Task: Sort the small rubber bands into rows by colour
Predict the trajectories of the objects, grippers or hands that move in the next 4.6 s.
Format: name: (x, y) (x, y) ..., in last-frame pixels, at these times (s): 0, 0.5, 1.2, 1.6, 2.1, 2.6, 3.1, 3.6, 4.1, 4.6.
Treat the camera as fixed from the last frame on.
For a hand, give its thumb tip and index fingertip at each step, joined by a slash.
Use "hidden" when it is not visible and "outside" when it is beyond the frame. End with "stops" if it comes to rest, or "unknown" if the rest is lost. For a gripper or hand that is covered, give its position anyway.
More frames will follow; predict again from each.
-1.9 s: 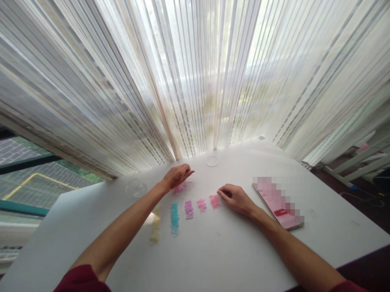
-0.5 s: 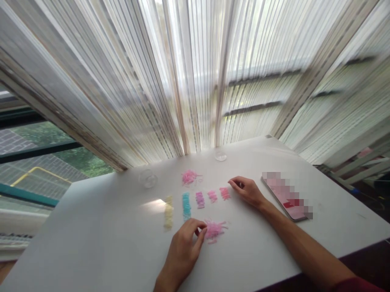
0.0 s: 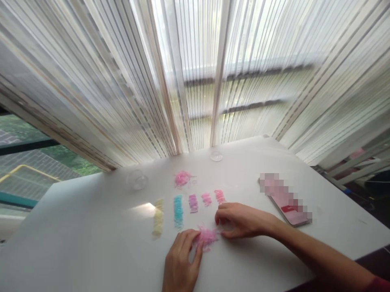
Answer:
small purple rubber band: hidden hidden hidden hidden hidden (215, 227) (204, 204) (206, 200) (217, 199) (216, 200)
left hand: (200, 242)/(201, 236) (195, 236)/(198, 222) (206, 231)/(212, 224) (213, 231)/(217, 230) (209, 231)/(213, 232) (210, 230)/(215, 230) (201, 205)/(203, 205) (203, 201)/(205, 200) (213, 202)/(216, 201) (213, 202)/(215, 199)
right hand: (225, 234)/(219, 228) (223, 228)/(219, 231) (224, 228)/(222, 231) (226, 228)/(222, 230) (226, 226)/(223, 228) (225, 226)/(222, 229) (227, 207)/(225, 210) (227, 205)/(225, 208) (235, 190)/(235, 192) (233, 191)/(233, 193)

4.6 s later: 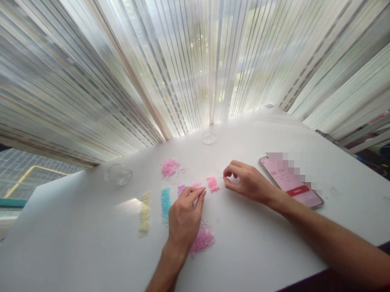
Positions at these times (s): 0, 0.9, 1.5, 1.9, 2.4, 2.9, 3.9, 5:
small purple rubber band: (207, 190) (191, 203) (182, 203) hidden hidden hidden hidden hidden
small pink rubber band: hidden hidden hidden hidden hidden (206, 224) (213, 186) hidden
left hand: (202, 193)/(206, 189) (186, 206)/(189, 203) (175, 205)/(178, 204) (186, 229)/(188, 221) (195, 235)/(200, 235) (204, 239)/(203, 228) (209, 189)/(211, 186) (204, 211)/(206, 209)
right hand: (227, 178)/(226, 180) (215, 203)/(210, 201) (214, 209)/(211, 214) (215, 219)/(211, 223) (213, 237)/(209, 237) (210, 225)/(209, 225) (230, 217)/(229, 221) (208, 208)/(206, 209)

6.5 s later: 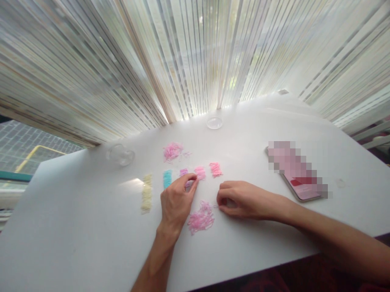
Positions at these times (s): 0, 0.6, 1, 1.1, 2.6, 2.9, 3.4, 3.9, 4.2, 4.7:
small pink rubber band: (199, 178) (214, 171) (213, 170) (214, 170) hidden hidden hidden hidden hidden hidden
small purple rubber band: hidden hidden hidden hidden hidden (206, 189) (206, 191) (203, 183) (201, 186) (185, 186)
left hand: (195, 180)/(195, 177) (209, 175)/(211, 171) (209, 173)/(210, 169) (210, 172)/(210, 168) (202, 207)/(204, 201) (201, 192)/(204, 188) (200, 192)/(202, 189) (198, 188)/(198, 186) (195, 187)/(195, 188) (180, 186)/(180, 186)
right hand: (224, 207)/(223, 210) (224, 206)/(224, 210) (224, 206)/(224, 210) (224, 206)/(224, 210) (217, 191)/(215, 194) (210, 191)/(208, 193) (222, 185)/(218, 187) (221, 191)/(217, 193) stops

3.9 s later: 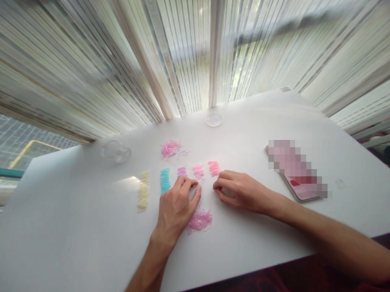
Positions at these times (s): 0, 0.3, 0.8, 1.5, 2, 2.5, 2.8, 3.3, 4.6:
small purple rubber band: (202, 182) (199, 185) (182, 185) hidden hidden hidden hidden hidden hidden
small pink rubber band: hidden hidden hidden hidden hidden (207, 208) (206, 204) (218, 173) (216, 167)
small purple rubber band: hidden hidden hidden hidden hidden (198, 209) (194, 208) (190, 205) (183, 186)
left hand: (196, 188)/(196, 185) (193, 186)/(193, 187) (177, 185)/(178, 185) (190, 225)/(195, 215) (203, 219)/(206, 212) (194, 215)/(197, 212) (191, 212)/(192, 211) (187, 209)/(187, 206) (179, 191)/(182, 188)
right hand: (219, 191)/(215, 192) (219, 191)/(216, 193) (218, 192)/(215, 195) (213, 219)/(208, 214) (211, 213)/(208, 216) (211, 209)/(210, 212) (210, 204)/(209, 208) (222, 172)/(222, 174) (221, 167)/(221, 171)

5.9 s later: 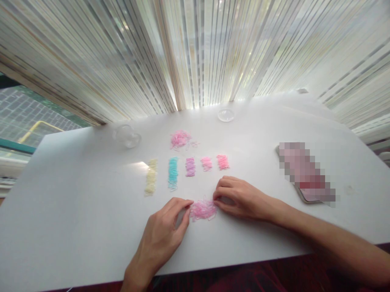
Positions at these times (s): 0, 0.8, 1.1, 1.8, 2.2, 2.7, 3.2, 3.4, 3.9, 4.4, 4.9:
small light pink rubber band: hidden (216, 198) (216, 185) (210, 171) hidden hidden hidden hidden hidden hidden hidden
small purple rubber band: hidden hidden hidden hidden hidden (203, 197) (195, 186) (190, 171) (190, 173) (209, 172) (209, 173)
left hand: (187, 211)/(194, 204) (183, 212)/(186, 214) (180, 211)/(181, 213) (183, 210)/(185, 211) (194, 204)/(198, 205) (197, 202)/(200, 199) (191, 190)/(193, 186) (185, 175)/(187, 171) (185, 175)/(186, 174) (202, 176)/(203, 174) (203, 175)/(203, 172)
right hand: (216, 201)/(215, 204) (222, 198)/(220, 200) (223, 184)/(220, 186) (217, 171)/(214, 173) (212, 203)/(207, 193) (212, 198)/(210, 199) (213, 196)/(212, 198) (214, 196)/(213, 198) (215, 193)/(214, 196) stops

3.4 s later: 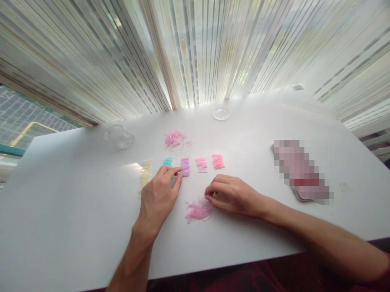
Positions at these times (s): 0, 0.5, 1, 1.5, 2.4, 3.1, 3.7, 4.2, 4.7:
small purple rubber band: (185, 172) (185, 174) (204, 173) (204, 173) (203, 173) (203, 174) (185, 175) hidden hidden
left hand: (179, 176)/(181, 172) (180, 176)/(181, 174) (196, 176)/(198, 174) (198, 176)/(198, 172) (198, 175)/(198, 174) (198, 173)/(196, 178) (179, 175)/(178, 175) (201, 195)/(200, 180) (200, 191)/(202, 186)
right hand: (208, 197)/(208, 198) (209, 194)/(208, 197) (211, 195)/(210, 198) (212, 193)/(211, 197) (212, 193)/(211, 196) (213, 192)/(211, 195) (214, 192)/(211, 194) (212, 187)/(211, 189) (211, 187)/(210, 189)

